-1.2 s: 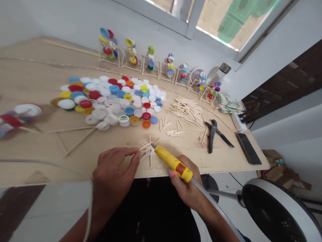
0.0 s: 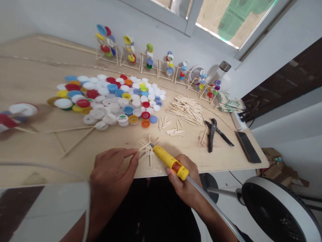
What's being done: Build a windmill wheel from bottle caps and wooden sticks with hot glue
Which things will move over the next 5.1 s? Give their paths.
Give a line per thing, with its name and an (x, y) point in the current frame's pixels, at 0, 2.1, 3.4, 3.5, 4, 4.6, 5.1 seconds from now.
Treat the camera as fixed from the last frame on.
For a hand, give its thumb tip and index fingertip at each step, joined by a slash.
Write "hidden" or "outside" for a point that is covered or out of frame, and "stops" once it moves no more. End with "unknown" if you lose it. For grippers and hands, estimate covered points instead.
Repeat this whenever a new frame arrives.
yellow hot glue gun: (170, 161) (223, 134) (220, 136) stops
short wooden stick: (144, 147) (144, 150) (154, 160) (164, 154) (158, 148) (156, 150) (157, 150)
left hand: (134, 155)/(138, 153) (140, 155)/(137, 153) (142, 169)/(142, 169) (140, 166)/(140, 163) (140, 161)/(145, 160) stops
right hand: (169, 167)/(174, 173) (228, 139)/(224, 136) (149, 163)/(153, 166) (159, 156)/(163, 159) (163, 151)/(160, 152) (161, 151)/(157, 152) (160, 151)/(157, 151)

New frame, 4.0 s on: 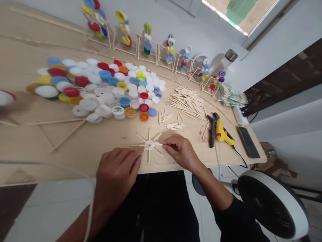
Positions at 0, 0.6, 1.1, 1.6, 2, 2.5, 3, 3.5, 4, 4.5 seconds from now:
yellow hot glue gun: (221, 131) (221, 131) (221, 131) (221, 131) (221, 131) (221, 131) (221, 131) (221, 131) (219, 131) (207, 136)
left hand: (139, 157)/(145, 156) (138, 155)/(145, 154) (137, 155)/(145, 153) (143, 159)/(151, 145) (150, 160)/(155, 145) (138, 158)/(143, 143) (139, 159)/(140, 158) (133, 152)/(136, 149) (134, 150)/(138, 148) (135, 148)/(139, 146)
right hand: (164, 146)/(160, 148) (161, 146)/(157, 147) (160, 146)/(156, 145) (165, 146)/(161, 147) (176, 144)/(170, 141) (179, 145)/(175, 144) (179, 147)/(174, 145) (215, 146)/(211, 140) (223, 141)/(221, 130) unknown

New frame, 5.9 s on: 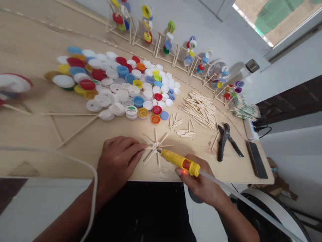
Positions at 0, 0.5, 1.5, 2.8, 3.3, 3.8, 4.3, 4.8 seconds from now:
right hand: (177, 169)/(187, 175) (176, 168)/(187, 174) (177, 166)/(187, 173) (182, 164)/(192, 172) (179, 162)/(190, 170) (177, 163)/(188, 170) (176, 166)/(187, 172) (179, 168)/(190, 175)

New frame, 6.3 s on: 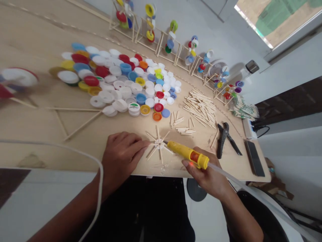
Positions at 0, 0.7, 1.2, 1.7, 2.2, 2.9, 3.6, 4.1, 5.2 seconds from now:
yellow hot glue gun: (188, 154) (184, 156) (181, 157) (246, 166) (232, 150) (228, 142) (232, 145) stops
white bottle cap: (134, 108) (134, 108) (134, 108) (134, 108) (134, 108) (134, 108) (134, 108) (134, 107) (180, 149)
right hand: (184, 159)/(194, 168) (182, 162)/(191, 169) (180, 164)/(190, 171) (232, 176)/(216, 168) (223, 156)/(216, 152) (229, 147)/(230, 146) (230, 144)/(228, 138) (131, 112)/(137, 106) (181, 152)/(182, 150)

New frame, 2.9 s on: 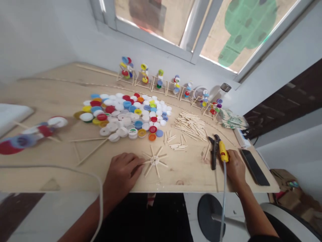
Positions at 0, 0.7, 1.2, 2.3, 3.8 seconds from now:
white bottle cap: (133, 133) (133, 133) (133, 132) (173, 163) (154, 159)
right hand: (224, 156)/(225, 155) (216, 151)/(214, 146) (130, 136)/(134, 131) (174, 166)/(175, 164) (153, 162)/(151, 157)

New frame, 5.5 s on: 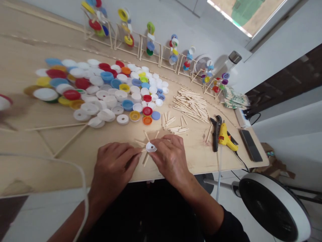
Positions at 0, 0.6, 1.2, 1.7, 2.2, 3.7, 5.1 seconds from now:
wheel of wooden stick spokes: (149, 149) (151, 151) (144, 162) (141, 162) (142, 162) (135, 163) (134, 163)
white bottle cap: (151, 147) (153, 149) (147, 162) (145, 162) (145, 162) (140, 164) (137, 161)
left hand: (138, 154)/(142, 156) (120, 151)/(125, 149) (143, 161)/(147, 154) (143, 163)/(143, 155) (145, 166)/(142, 157) (137, 165)/(134, 154) (143, 165)/(136, 157)
right hand: (149, 151)/(148, 146) (153, 153)/(150, 147) (147, 168)/(140, 158) (145, 166)/(139, 157) (145, 165)/(141, 157) (137, 169)/(138, 156) (133, 166)/(134, 156)

